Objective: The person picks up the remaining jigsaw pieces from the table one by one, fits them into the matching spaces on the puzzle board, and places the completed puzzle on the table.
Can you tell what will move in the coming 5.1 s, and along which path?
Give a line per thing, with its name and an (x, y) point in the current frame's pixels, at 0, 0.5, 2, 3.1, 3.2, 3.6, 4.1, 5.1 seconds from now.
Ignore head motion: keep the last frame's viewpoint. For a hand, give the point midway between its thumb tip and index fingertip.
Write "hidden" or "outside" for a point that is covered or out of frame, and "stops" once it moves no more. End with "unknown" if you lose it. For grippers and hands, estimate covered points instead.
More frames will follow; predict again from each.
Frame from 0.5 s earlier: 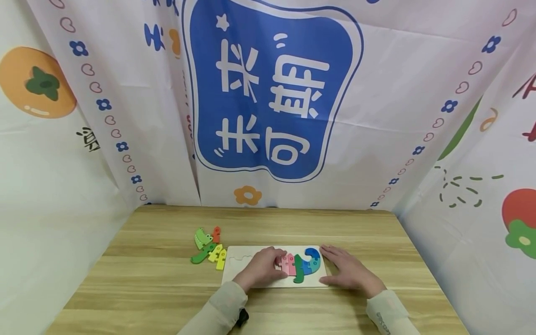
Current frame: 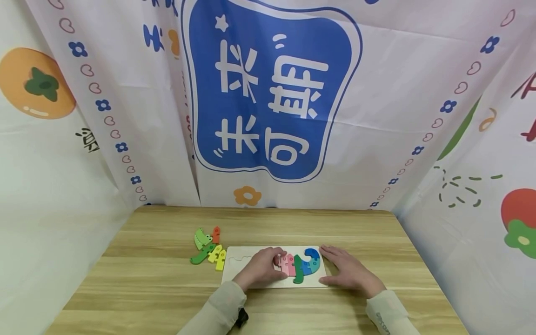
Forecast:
orange puzzle piece: (216, 234) (216, 234) (216, 234) (220, 233) (220, 233) (222, 228) (232, 227) (243, 234)
left hand: (280, 264) (276, 260) (217, 254) (215, 233) (214, 232) (217, 227) (226, 224) (238, 233)

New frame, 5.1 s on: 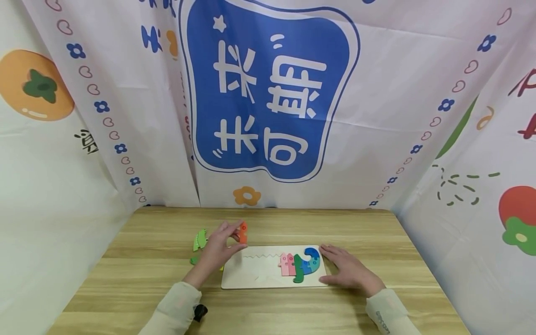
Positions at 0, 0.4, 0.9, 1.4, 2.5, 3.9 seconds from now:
orange puzzle piece: (243, 234) (248, 239) (260, 251) (271, 258) (277, 263) (277, 265)
left hand: (238, 233) (243, 239) (256, 250) (266, 257) (273, 264) (272, 266)

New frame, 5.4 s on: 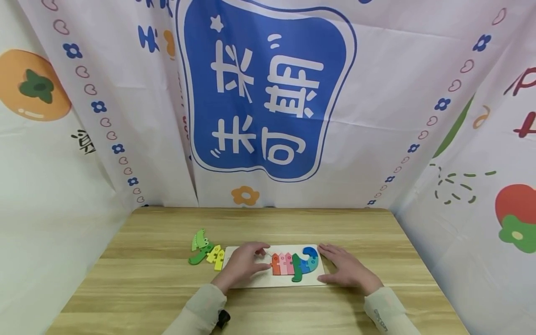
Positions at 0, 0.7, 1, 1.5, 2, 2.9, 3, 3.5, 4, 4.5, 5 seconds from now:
yellow puzzle piece: (219, 261) (219, 261) (219, 261) (219, 261) (219, 255) (223, 253) (224, 253) (229, 252) (235, 253) (248, 260) (263, 262)
left hand: (263, 257) (218, 256) (216, 257) (216, 257) (216, 252) (219, 250) (220, 250) (225, 251) (231, 252) (245, 259) (260, 260)

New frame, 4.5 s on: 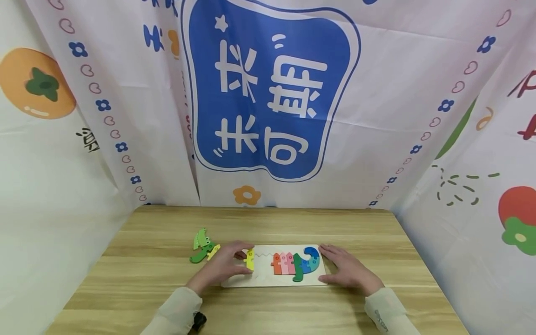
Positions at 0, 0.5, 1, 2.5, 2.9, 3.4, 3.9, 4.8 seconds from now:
yellow puzzle piece: (250, 260) (265, 261) (269, 263) stops
left hand: (247, 258) (262, 260) (265, 261) (266, 262) (252, 255) (219, 249) (208, 250) (200, 260)

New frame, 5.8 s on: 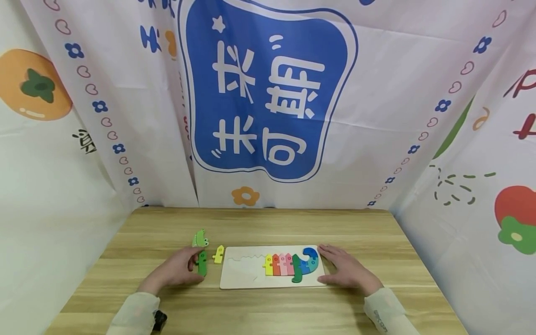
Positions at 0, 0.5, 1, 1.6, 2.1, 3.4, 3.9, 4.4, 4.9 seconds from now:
dark green leg puzzle piece: (203, 263) (203, 254) (207, 252) (215, 252) (236, 257) (261, 265) stops
left hand: (198, 263) (198, 253) (203, 251) (210, 251) (230, 255) (256, 265) stops

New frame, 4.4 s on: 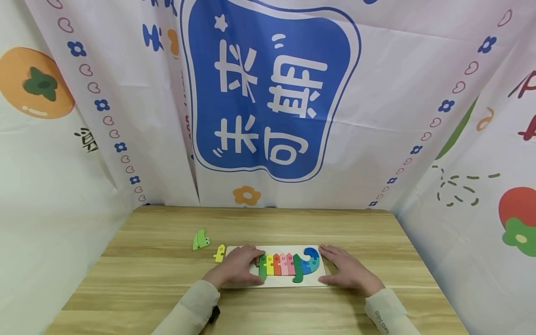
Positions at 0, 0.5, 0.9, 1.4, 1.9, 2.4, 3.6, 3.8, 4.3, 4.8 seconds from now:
left hand: (258, 267) (258, 267) (259, 266) (244, 258) (217, 252) (215, 257) (215, 246) (217, 244) (220, 244) (224, 247)

